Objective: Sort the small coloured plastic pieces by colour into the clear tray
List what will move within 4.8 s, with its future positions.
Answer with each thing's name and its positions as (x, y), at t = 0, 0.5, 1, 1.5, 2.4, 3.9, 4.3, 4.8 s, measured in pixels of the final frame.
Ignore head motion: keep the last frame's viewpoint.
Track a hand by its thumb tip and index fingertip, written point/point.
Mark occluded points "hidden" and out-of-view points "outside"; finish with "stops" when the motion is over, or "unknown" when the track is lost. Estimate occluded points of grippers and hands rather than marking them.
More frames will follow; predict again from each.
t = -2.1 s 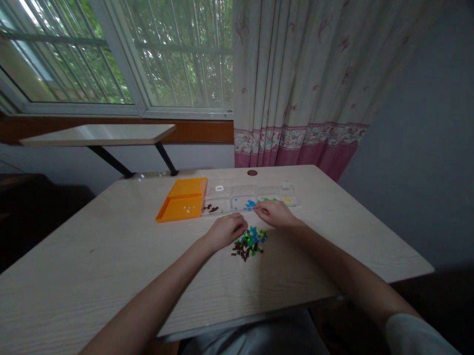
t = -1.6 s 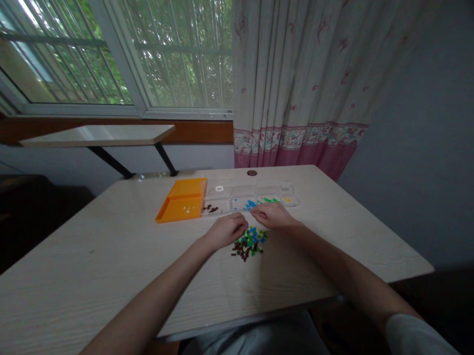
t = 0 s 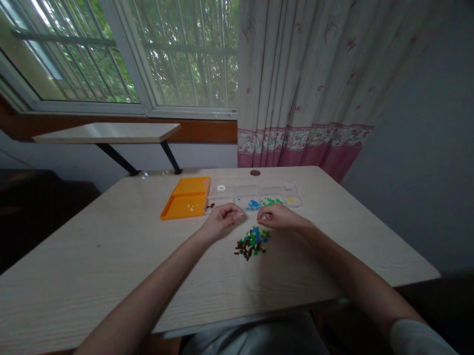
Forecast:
small yellow plastic piece: hidden hidden hidden hidden (247, 220) (280, 194) (291, 192) hidden
left hand: (244, 215)/(241, 216) (239, 214)/(237, 216) (185, 204)/(185, 205) (231, 213)/(235, 212) (247, 223)/(246, 223) (239, 247)/(238, 248) (237, 243)/(238, 246) (240, 232)/(240, 234)
right hand: (260, 221)/(259, 221) (265, 228)/(260, 228) (265, 227)/(261, 227) (250, 223)/(253, 224) (248, 225)/(248, 225) (280, 198)/(278, 197) (293, 193)/(290, 194) (257, 221)/(254, 221)

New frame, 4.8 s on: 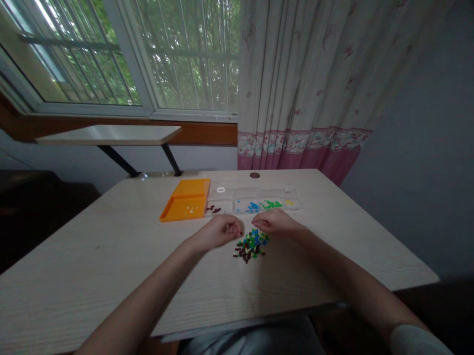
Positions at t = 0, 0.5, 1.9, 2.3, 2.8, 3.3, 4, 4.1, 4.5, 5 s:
small brown plastic peg: (241, 233) (243, 226) (216, 201) (216, 203) hidden hidden hidden hidden hidden hidden
small brown plastic peg: hidden hidden hidden hidden (256, 236) (251, 226) (228, 202) (229, 202) (223, 201) hidden
left hand: (240, 235)/(239, 237) (246, 230)/(240, 231) (215, 203)/(214, 203) (216, 205)/(216, 205) (238, 225)/(242, 225) (248, 229)/(250, 227) (224, 207)/(226, 204) (224, 207)/(225, 204) (221, 205)/(220, 204) (246, 229)/(247, 225)
right hand: (257, 224)/(253, 224) (246, 232)/(243, 227) (260, 253)/(260, 248) (259, 258)/(257, 250) (258, 239)/(257, 241) (254, 224)/(254, 230) (267, 254)/(266, 251) (267, 253)/(265, 252) (265, 247)/(260, 244) (256, 234)/(257, 231)

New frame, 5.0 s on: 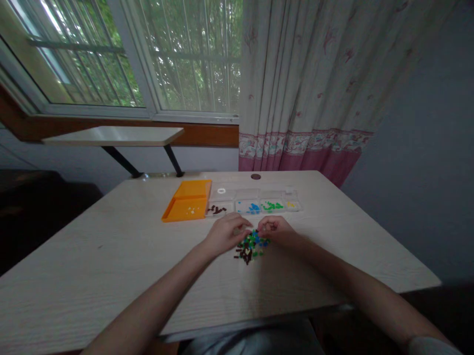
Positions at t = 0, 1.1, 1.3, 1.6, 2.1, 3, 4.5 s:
small brown plastic peg: (258, 230) (238, 212) (236, 209) (235, 209) (222, 203) hidden hidden
small white plastic piece: hidden hidden hidden hidden (252, 249) (254, 228) hidden
left hand: (247, 230)/(248, 227) (236, 216)/(237, 213) (234, 214)/(235, 211) (232, 213)/(234, 210) (221, 206)/(220, 202) (251, 231)/(253, 229) (197, 204)/(197, 202)
right hand: (257, 236)/(258, 232) (256, 264)/(252, 260) (257, 262)/(253, 260) (259, 261)/(253, 262) (257, 250)/(253, 250) (256, 230)/(256, 229) (260, 242)/(256, 240)

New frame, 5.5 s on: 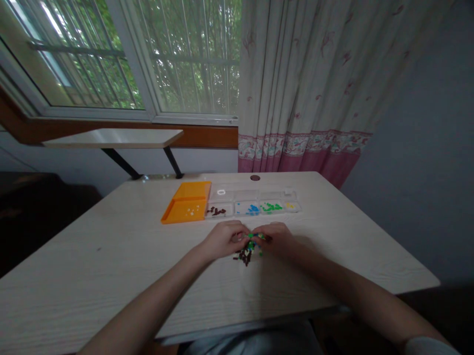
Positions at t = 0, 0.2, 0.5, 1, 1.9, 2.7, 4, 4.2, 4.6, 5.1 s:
small green plastic peg: (251, 235) (254, 231) (269, 212) (275, 202) hidden hidden hidden hidden hidden hidden
small brown plastic peg: hidden hidden hidden hidden (246, 234) (246, 226) (220, 206) hidden hidden hidden
left hand: (247, 239)/(249, 238) (241, 240)/(243, 240) (234, 249)/(232, 250) (236, 248)/(230, 248) (239, 240)/(241, 240) (242, 228)/(244, 226) (220, 208)/(219, 209) (225, 215)/(226, 216) (237, 230)/(236, 233) (239, 233)/(239, 236)
right hand: (253, 239)/(253, 236) (257, 233)/(257, 231) (270, 217)/(269, 214) (278, 205)/(278, 203) (253, 239)/(250, 236) (253, 244)/(255, 243) (256, 265)/(254, 263) (256, 263)/(254, 262) stops

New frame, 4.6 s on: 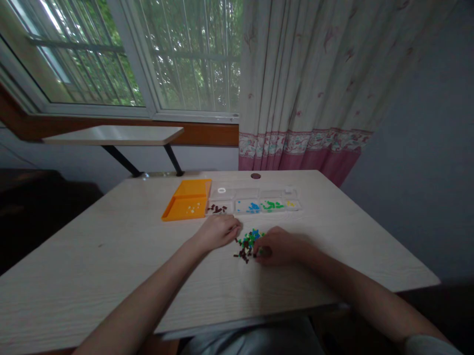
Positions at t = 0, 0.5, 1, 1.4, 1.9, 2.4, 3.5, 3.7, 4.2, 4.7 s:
small brown plastic peg: (254, 255) (254, 255) (254, 231) (252, 232) (244, 225) (233, 208) (224, 208) hidden hidden hidden
small white plastic piece: hidden hidden hidden hidden hidden hidden hidden (258, 230) (253, 231) (244, 222)
left hand: (237, 228)/(236, 231) (240, 230)/(240, 234) (249, 239)/(252, 237) (250, 239)/(252, 237) (241, 227)/(244, 227) (231, 214)/(232, 210) (220, 210)/(222, 210) (241, 228)/(244, 229) (248, 234)/(251, 234) (242, 224)/(243, 224)
right hand: (260, 260)/(256, 255) (259, 258)/(255, 257) (258, 239)/(256, 235) (256, 239)/(255, 235) (258, 236)/(255, 234) (266, 249)/(261, 248) (264, 246)/(259, 245) (261, 235)/(259, 233) (257, 235)/(255, 233) (255, 240)/(251, 236)

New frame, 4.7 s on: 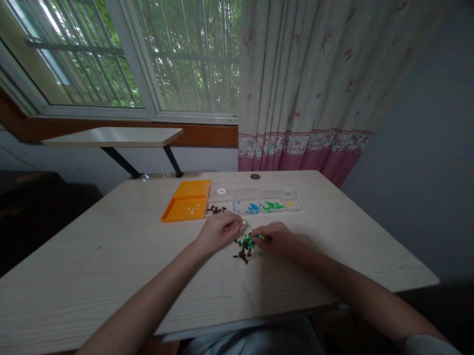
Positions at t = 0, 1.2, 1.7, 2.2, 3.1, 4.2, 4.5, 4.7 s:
small white plastic piece: hidden hidden (254, 234) (251, 234) (228, 206) hidden hidden hidden
left hand: (241, 225)/(243, 225) (183, 209)/(182, 209) (206, 206)/(208, 206) (247, 239)/(250, 238) (224, 210)/(226, 208) (253, 235)/(253, 240) (254, 236)/(253, 239) (253, 233)/(252, 235)
right hand: (255, 241)/(251, 237) (253, 244)/(250, 243) (255, 237)/(254, 237) (254, 238)/(253, 236) (264, 253)/(260, 255) (256, 237)/(253, 234) stops

